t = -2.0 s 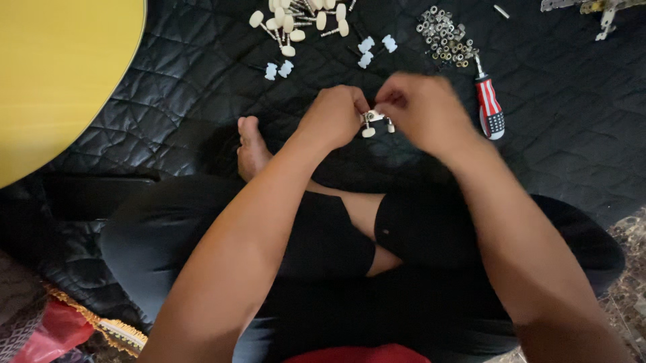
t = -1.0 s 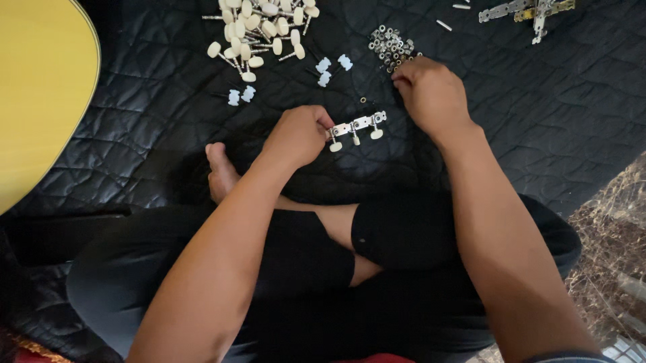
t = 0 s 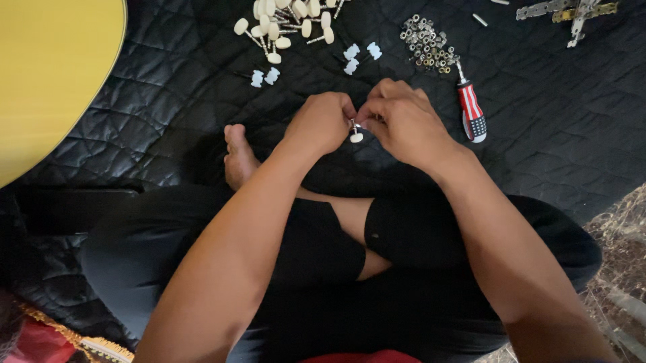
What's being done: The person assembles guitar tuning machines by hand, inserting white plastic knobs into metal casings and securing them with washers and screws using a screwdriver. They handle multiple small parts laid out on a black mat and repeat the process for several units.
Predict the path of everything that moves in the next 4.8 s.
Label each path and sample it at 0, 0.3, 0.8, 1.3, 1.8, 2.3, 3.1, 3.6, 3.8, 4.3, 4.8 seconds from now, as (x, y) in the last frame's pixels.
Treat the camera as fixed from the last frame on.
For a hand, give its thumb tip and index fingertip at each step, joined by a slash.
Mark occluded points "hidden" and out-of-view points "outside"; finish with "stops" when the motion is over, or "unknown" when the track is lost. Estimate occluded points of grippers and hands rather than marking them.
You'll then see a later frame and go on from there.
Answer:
American flag screwdriver: (470, 107) (470, 107) (470, 107) (470, 107) (470, 107) (470, 107) (463, 92) (443, 128) (397, 161) (390, 159) (387, 156)
right hand: (365, 124)/(366, 125) (363, 122)/(365, 120) (362, 119)/(363, 120) (363, 123)/(366, 121) (363, 122)/(363, 116) (363, 122)/(363, 118) (439, 98)/(463, 90) (444, 158)/(451, 121) (398, 178)/(394, 150) (394, 175)/(387, 154) (394, 170)/(385, 150)

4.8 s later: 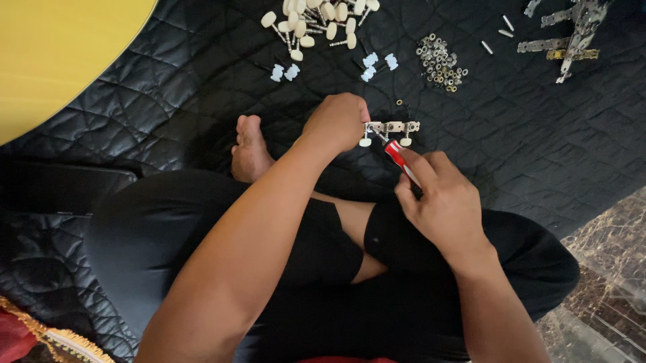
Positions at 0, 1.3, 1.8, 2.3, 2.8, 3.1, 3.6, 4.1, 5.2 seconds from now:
American flag screwdriver: (401, 160) (396, 148) (403, 135) (398, 135) (398, 135) (392, 135) (387, 136) (397, 136) (391, 136)
left hand: (355, 127)/(365, 129) (356, 129)/(365, 130) (356, 129)/(365, 129) (343, 133)/(370, 131) (348, 129)/(368, 132) (348, 132)/(367, 136) (344, 133)/(369, 134) (359, 131)/(364, 131) (341, 134)/(367, 136)
right hand: (405, 175)/(399, 154) (410, 172)/(398, 155) (404, 160)/(417, 127) (413, 150)/(412, 133) (399, 142)/(415, 108) (398, 140)/(414, 113) (395, 134)/(420, 140) (403, 153)/(408, 119) (402, 138)/(421, 140)

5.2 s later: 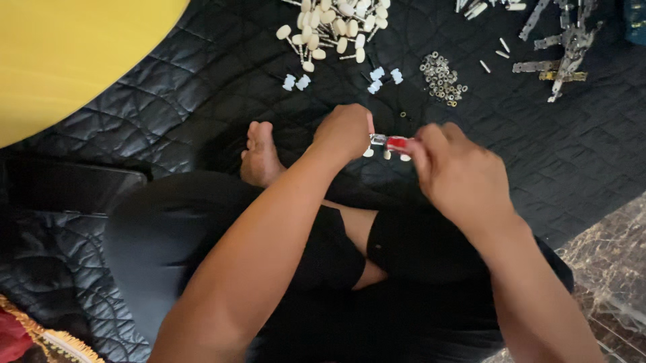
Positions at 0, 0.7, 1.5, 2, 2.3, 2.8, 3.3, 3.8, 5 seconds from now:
left hand: (347, 141)/(372, 144) (351, 140)/(373, 140) (350, 141)/(370, 147) (349, 140)/(369, 141) (345, 145)/(365, 149) (352, 135)/(367, 138) (346, 143)/(366, 150) (351, 140)/(369, 141) (361, 134)/(363, 141)
right hand: (409, 146)/(427, 149) (411, 154)/(425, 151) (413, 150)/(428, 142) (410, 166)/(410, 147) (415, 162)/(418, 135) (399, 166)/(428, 165) (410, 155)/(428, 133) (412, 162)/(412, 149) (402, 160)/(420, 151)

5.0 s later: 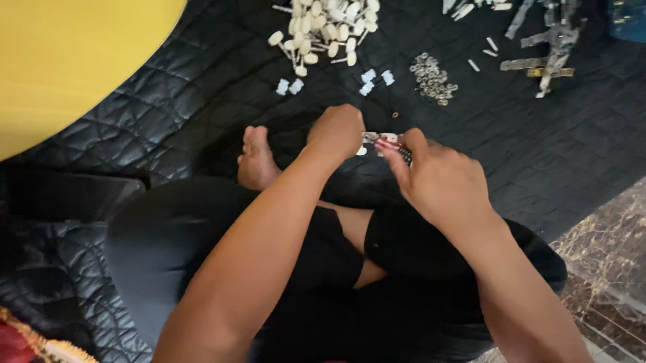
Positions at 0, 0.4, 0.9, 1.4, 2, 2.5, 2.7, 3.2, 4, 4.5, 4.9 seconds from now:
three-knob tuning machine assembly: (381, 138) (378, 146) (372, 141) (376, 146) (370, 142) (382, 141) (397, 101) (436, 99) outside outside outside
American flag screwdriver: (391, 148) (393, 144) (381, 152) (385, 145) (374, 148) (461, 135) (451, 159) (396, 154) stops
left hand: (352, 136)/(354, 142) (354, 140)/(353, 143) (342, 142)/(360, 145) (341, 139)/(359, 142) (350, 135)/(351, 142) (357, 131)/(359, 136) (365, 102)/(373, 97) (415, 91)/(426, 87) (385, 113)/(379, 94) (378, 124)/(372, 105) (372, 128)/(365, 110)
right hand: (392, 160)/(409, 151) (398, 156)/(413, 134) (385, 168)/(392, 155) (389, 155)/(393, 145) (385, 166)/(394, 165) (464, 154)/(479, 135) (463, 173)/(469, 161) (493, 129)/(509, 95) outside (442, 4)/outside (466, 57)/(467, 48)

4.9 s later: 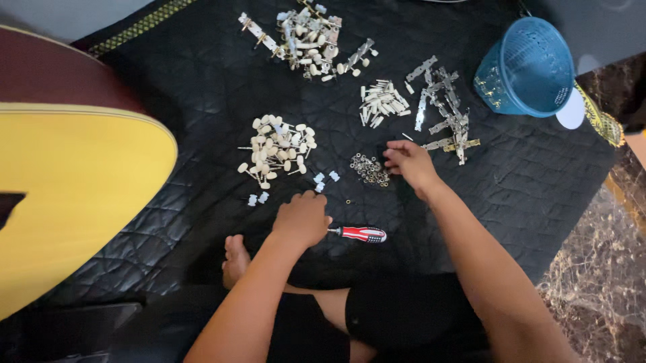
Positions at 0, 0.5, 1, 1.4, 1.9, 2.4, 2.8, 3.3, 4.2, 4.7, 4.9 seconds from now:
silver metal tuner plate: (421, 110) (421, 110) (420, 118) (352, 187) (295, 136) (318, 144) (339, 172) (380, 199) (386, 194) (387, 196) (386, 202)
white tuning knob with metal shaft: hidden hidden hidden hidden hidden (364, 184) (391, 203) (400, 194) (390, 205) (387, 209) (385, 215)
left hand: (327, 219)/(321, 205) (327, 220)/(321, 208) (329, 218)/(322, 206) (352, 199)/(349, 173) (301, 149)/(300, 144) (315, 152)/(328, 152) (340, 171)/(348, 171) (374, 208)/(362, 192) (378, 201)/(383, 198) (378, 202)/(383, 202) (379, 208)/(383, 208)
right hand: (388, 152)/(388, 145) (410, 138)/(414, 121) (424, 132)/(429, 130) (372, 184)/(365, 177) (299, 153)/(300, 145) (363, 188)/(361, 179) (394, 208)/(390, 200) (400, 199)/(400, 189) (395, 208)/(395, 195) (393, 208)/(391, 198) (388, 212)/(386, 205)

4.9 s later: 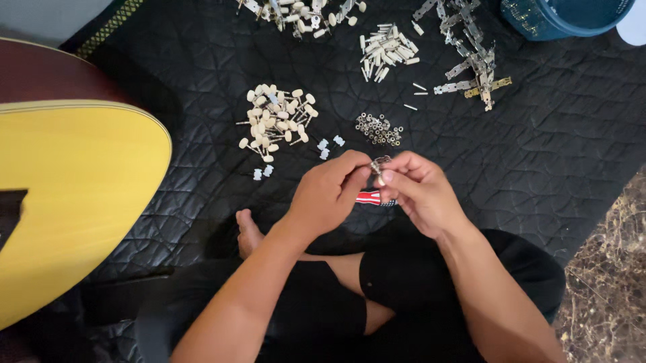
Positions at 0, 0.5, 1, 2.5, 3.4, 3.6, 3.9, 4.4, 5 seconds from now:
American flag screwdriver: (370, 198) (370, 198) (370, 198) (370, 198) (370, 198) (370, 198) (370, 198) (370, 198) (396, 182)
silver metal tuner plate: (378, 163) (363, 159) (324, 134) (307, 127) (357, 174) (372, 179) (379, 178) (372, 176) (338, 177)
white tuning knob with metal shaft: (382, 177) (366, 177) (334, 152) (320, 135) (345, 190) (359, 199) (371, 200) (372, 196) (339, 191)
white roller post with metal tip: hidden hidden hidden hidden (383, 193) (382, 186) (387, 182) (378, 175) hidden
left hand: (366, 171)/(372, 170) (362, 165)/(360, 171) (321, 137)/(326, 153) (304, 124)/(314, 140) (353, 166)/(353, 196) (365, 176)/(364, 199) (370, 177)/(372, 197) (369, 172)/(388, 169) (334, 177)/(337, 180)
right hand: (385, 174)/(383, 167) (370, 170)/(368, 164) (400, 142)/(400, 135) (390, 83)/(383, 67) (383, 202)/(385, 188) (387, 195)/(385, 181) (394, 187)/(386, 178) (390, 176)/(392, 170) (401, 190)/(401, 180)

